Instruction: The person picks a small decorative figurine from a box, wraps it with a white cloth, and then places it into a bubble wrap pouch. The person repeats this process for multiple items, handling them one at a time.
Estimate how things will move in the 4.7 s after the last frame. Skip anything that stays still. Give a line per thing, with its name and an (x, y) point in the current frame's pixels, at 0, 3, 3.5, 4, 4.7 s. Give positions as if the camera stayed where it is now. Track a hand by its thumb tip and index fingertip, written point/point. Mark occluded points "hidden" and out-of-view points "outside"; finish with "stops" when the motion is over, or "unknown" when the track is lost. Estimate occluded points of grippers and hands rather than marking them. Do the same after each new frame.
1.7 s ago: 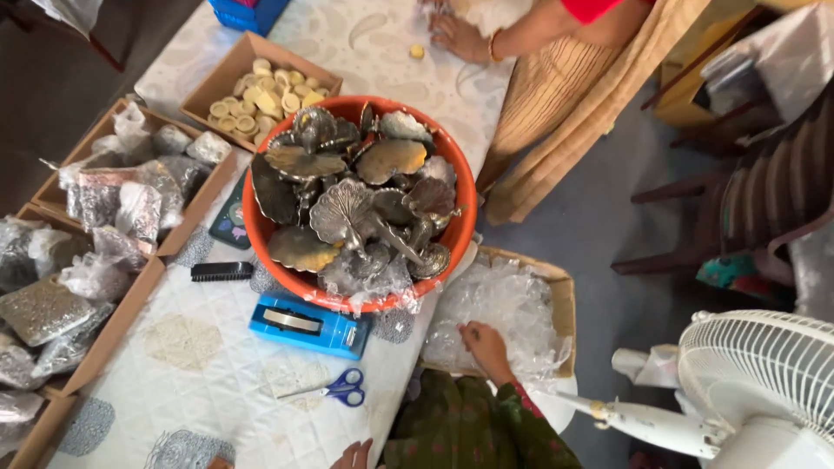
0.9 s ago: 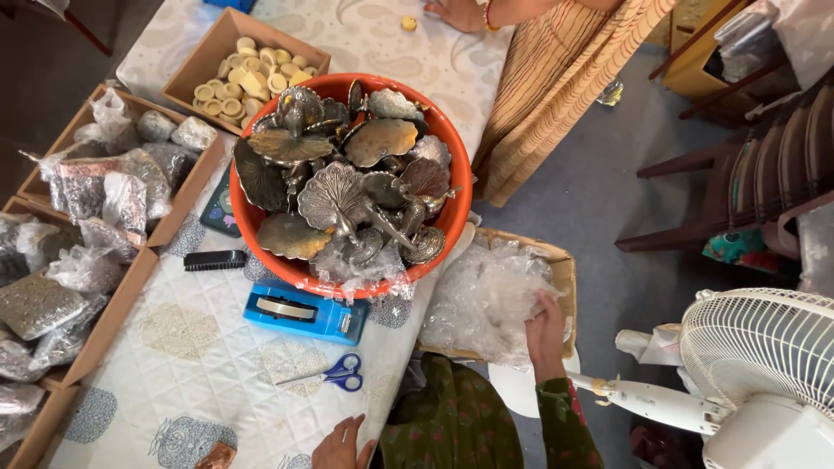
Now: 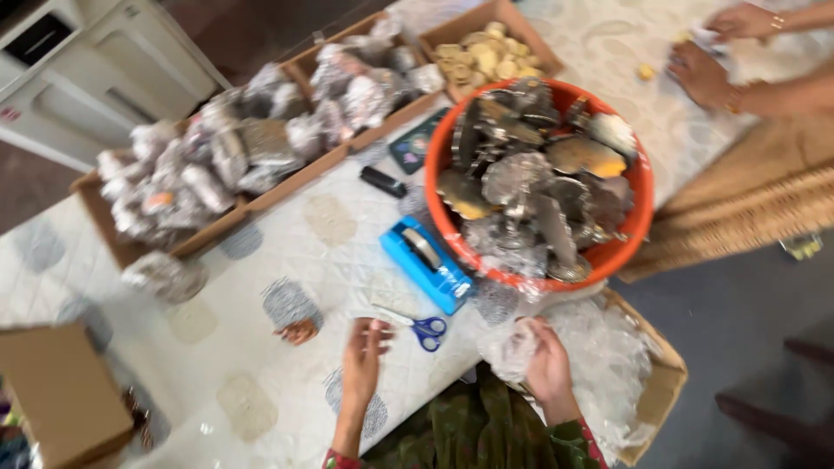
clear plastic wrap sheet: (508, 348) (284, 376) (285, 377) (296, 381) (284, 406)
left hand: (380, 328)/(389, 330) (265, 388)/(266, 375) (263, 390)/(267, 376) (276, 393)/(276, 379) (262, 405)/(263, 379)

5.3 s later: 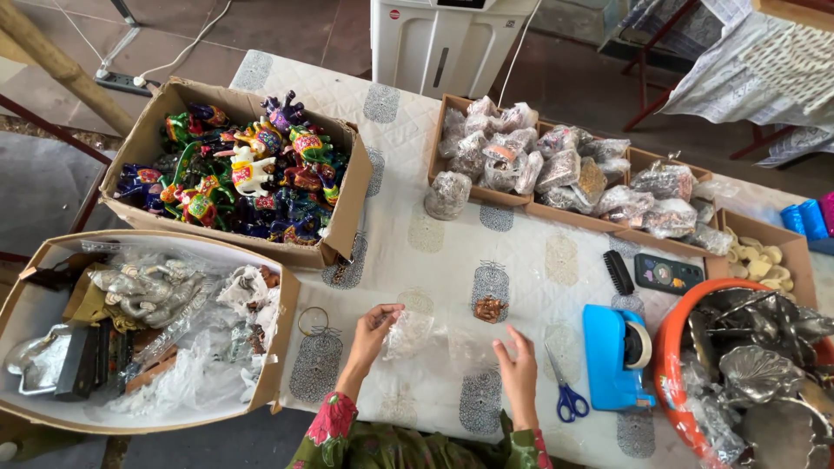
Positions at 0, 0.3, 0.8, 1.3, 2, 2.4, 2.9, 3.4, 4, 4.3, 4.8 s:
clear plastic wrap sheet: (424, 337) (422, 343) (429, 344) (450, 328) (461, 356) (463, 346) (467, 357) stops
left hand: (398, 316)/(405, 310) (405, 322)/(414, 314) (383, 311)/(391, 309) (463, 354)/(451, 342) (437, 372)/(422, 370) (439, 352)/(430, 326) (446, 358)/(447, 327) (442, 366)/(454, 358) (446, 345)/(434, 344) (435, 338)/(419, 320) (445, 344)/(447, 340)
right hand: (496, 342)/(508, 327) (434, 362)/(458, 319) (471, 342)/(468, 334) (473, 342)/(474, 336) (489, 366)/(487, 362) (489, 359)/(501, 347) (490, 361)/(491, 353) (486, 360)/(488, 352) (521, 365)/(517, 363) (518, 364)/(513, 361) (506, 360)/(503, 358)

